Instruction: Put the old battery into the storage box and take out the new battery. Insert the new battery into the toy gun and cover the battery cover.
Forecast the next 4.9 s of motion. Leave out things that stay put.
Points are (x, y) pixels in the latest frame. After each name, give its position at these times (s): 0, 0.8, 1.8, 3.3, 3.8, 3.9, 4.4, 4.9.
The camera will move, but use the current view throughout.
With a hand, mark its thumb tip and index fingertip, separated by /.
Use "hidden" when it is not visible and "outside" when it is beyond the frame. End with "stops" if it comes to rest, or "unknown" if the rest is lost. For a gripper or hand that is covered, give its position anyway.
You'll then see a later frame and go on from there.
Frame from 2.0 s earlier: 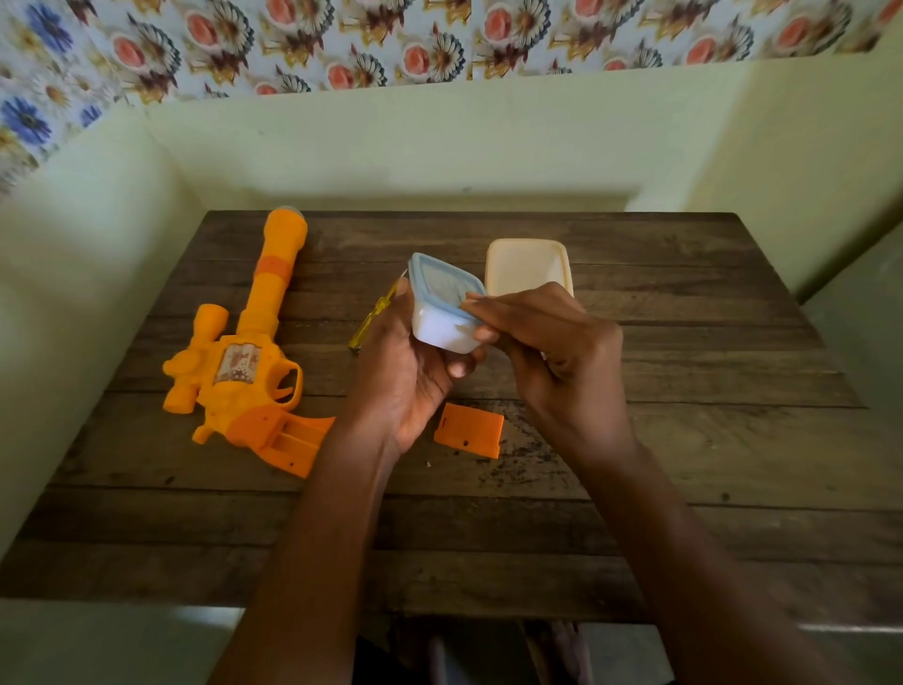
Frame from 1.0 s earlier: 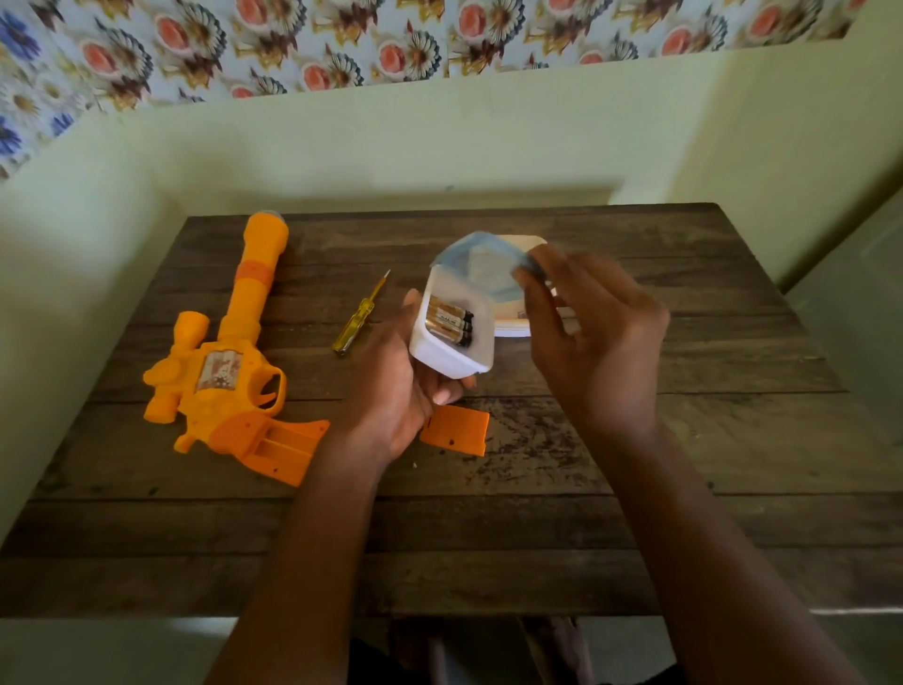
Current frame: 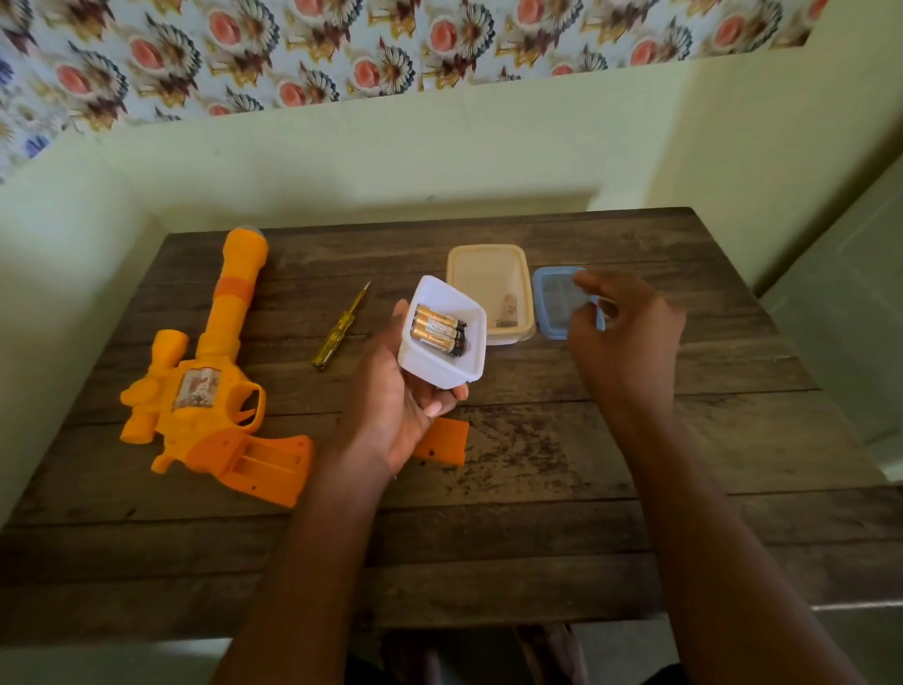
small white plastic box: (443, 333) (522, 324) (607, 393) stops
bunch of AA batteries: (437, 331) (589, 345) (632, 319) (346, 415) (297, 407) (292, 400) (417, 391) (405, 391)
orange and yellow toy gun: (202, 390) (202, 390) (202, 390) (199, 369) (218, 357) (225, 355) (210, 353) (195, 345)
left hand: (405, 312)/(456, 320) (482, 278)/(500, 304) (580, 347)/(568, 381) (233, 364)/(207, 387) (242, 348)/(248, 365) (251, 344)/(252, 363) (230, 341)/(236, 351) (197, 331)/(213, 339)
right hand: (592, 309)/(584, 274) (587, 316)/(572, 296) (628, 280)/(598, 281) (296, 421)/(301, 427) (298, 398)/(287, 392) (304, 389)/(285, 354) (393, 374)/(354, 368) (379, 365)/(337, 377)

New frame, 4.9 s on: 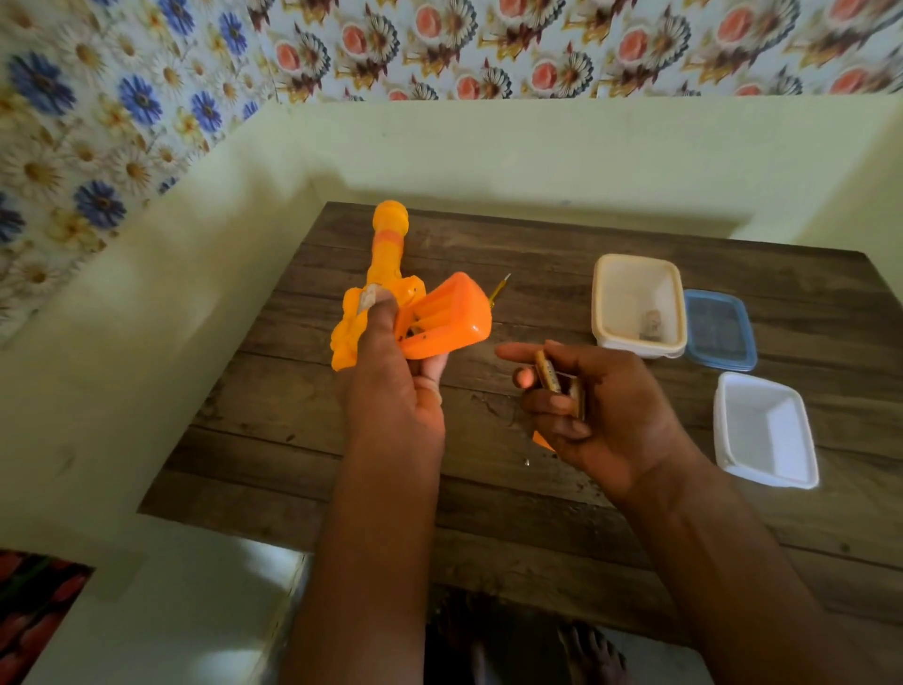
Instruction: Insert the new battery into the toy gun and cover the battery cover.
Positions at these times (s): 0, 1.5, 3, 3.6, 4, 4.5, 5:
bunch of AA batteries: (559, 384) (523, 366) (563, 368) (511, 346) (478, 383) (481, 385) (484, 387)
orange and yellow toy gun: (378, 304) (402, 308) (404, 311) (411, 313) stops
left hand: (390, 291)/(390, 302) (435, 314)/(408, 336) (438, 320)/(402, 340) (450, 323)/(405, 350) (445, 311)/(404, 334) (425, 313)/(411, 327) (418, 326)/(399, 335)
right hand: (538, 354)/(493, 357) (501, 354)/(489, 340) (551, 364)/(550, 320) (503, 343)/(514, 314) (494, 365)/(472, 338) (471, 358)/(474, 349) (467, 366)/(473, 336)

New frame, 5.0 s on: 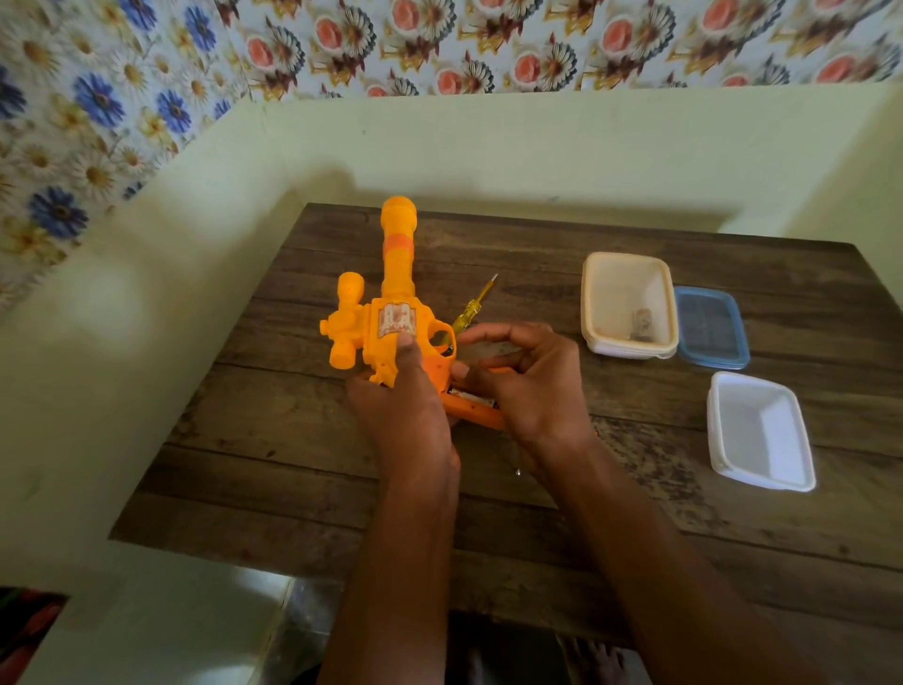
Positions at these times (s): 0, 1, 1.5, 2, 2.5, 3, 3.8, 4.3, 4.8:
left hand: (401, 332)/(383, 340) (406, 341)/(399, 356) (409, 338)/(408, 352) (407, 339)/(399, 356) (411, 341)/(408, 357) (410, 336)/(403, 357) (408, 342)/(395, 361) stops
right hand: (453, 372)/(458, 341) (460, 376)/(453, 358) (470, 376)/(456, 364) (474, 377)/(458, 372) (481, 380)/(450, 370) (478, 387)/(451, 370) (460, 376)/(456, 364) (459, 373)/(460, 367) (459, 367)/(462, 367)

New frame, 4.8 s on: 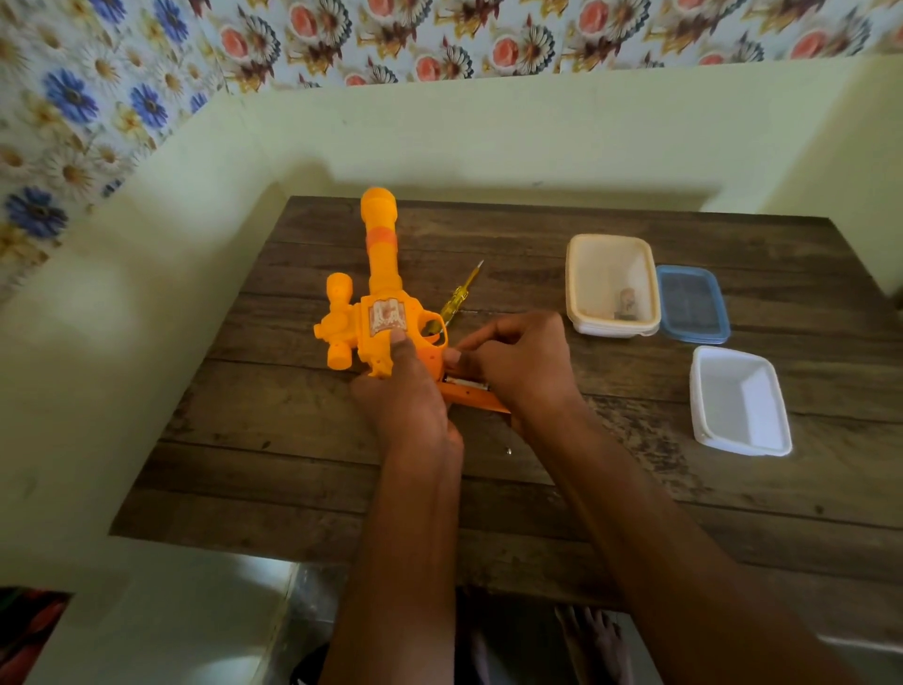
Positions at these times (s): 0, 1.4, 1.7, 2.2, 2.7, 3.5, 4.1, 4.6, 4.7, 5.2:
bunch of AA batteries: (466, 381) (462, 371) (463, 373) (446, 368) (459, 360) hidden hidden hidden hidden hidden
orange battery cover: hidden (547, 413) (553, 382) (485, 364) (473, 392) (468, 370) (447, 376) stops
left hand: (399, 328)/(385, 353) (401, 320)/(381, 355) (398, 317)/(385, 351) (400, 319)/(392, 346) (408, 320)/(396, 341) (404, 323)/(391, 339) (389, 321)/(375, 334) (392, 320)/(378, 336) (394, 322)/(381, 339) (397, 324)/(386, 344)
right hand: (448, 353)/(451, 352) (544, 433)/(543, 394) (547, 391)/(544, 356) (480, 386)/(482, 336) (461, 420)/(459, 373) (466, 396)/(465, 359) (513, 454)/(500, 429) (522, 412)/(510, 418) (503, 392)/(494, 387) (470, 382)/(461, 373)

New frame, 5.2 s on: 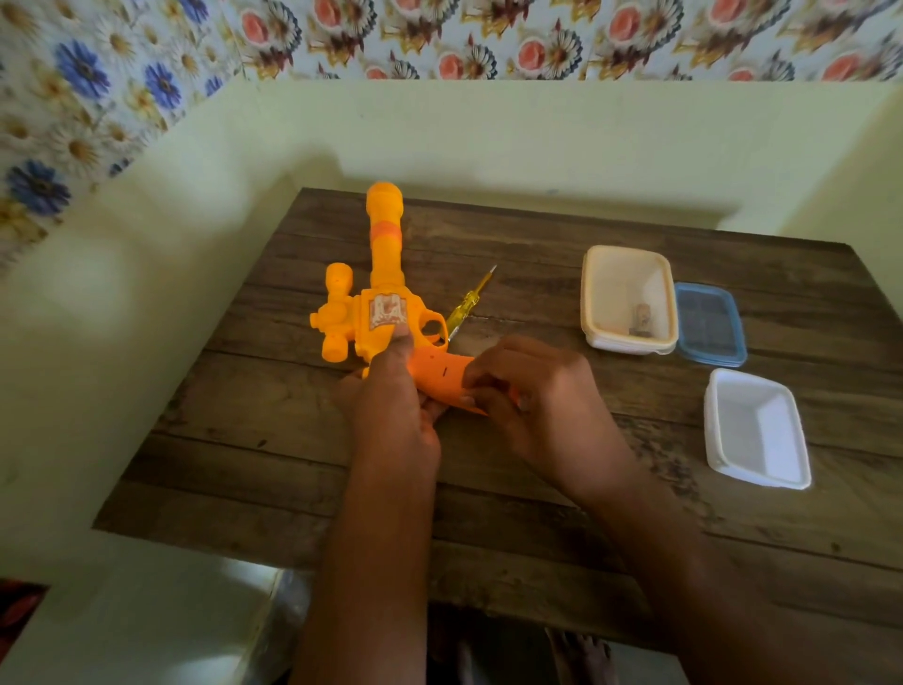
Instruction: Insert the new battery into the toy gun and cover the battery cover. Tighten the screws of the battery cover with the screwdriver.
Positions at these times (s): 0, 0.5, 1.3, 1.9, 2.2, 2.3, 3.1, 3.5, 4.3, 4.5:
orange and yellow toy gun: (388, 312) (388, 312) (392, 312) (391, 313) (388, 311) (388, 311) (366, 309) (365, 309) (373, 306) (374, 306)
yellow screwdriver: (470, 301) (470, 301) (470, 301) (470, 301) (470, 301) (470, 301) (454, 320) (451, 285) (505, 336) (500, 335)
left hand: (405, 326)/(391, 345) (406, 325)/(391, 350) (409, 327)/(394, 349) (412, 326)/(390, 351) (407, 326)/(385, 349) (408, 326)/(387, 347) (383, 325)/(368, 332) (384, 321)/(369, 335) (417, 330)/(386, 340) (417, 332)/(391, 340)
right hand: (479, 391)/(470, 381) (471, 393)/(469, 385) (459, 397)/(472, 381) (451, 409)/(469, 383) (459, 399)/(473, 377) (465, 397)/(475, 376) (485, 321)/(438, 294) (485, 323)/(440, 285) (515, 317)/(523, 304) (503, 319)/(518, 311)

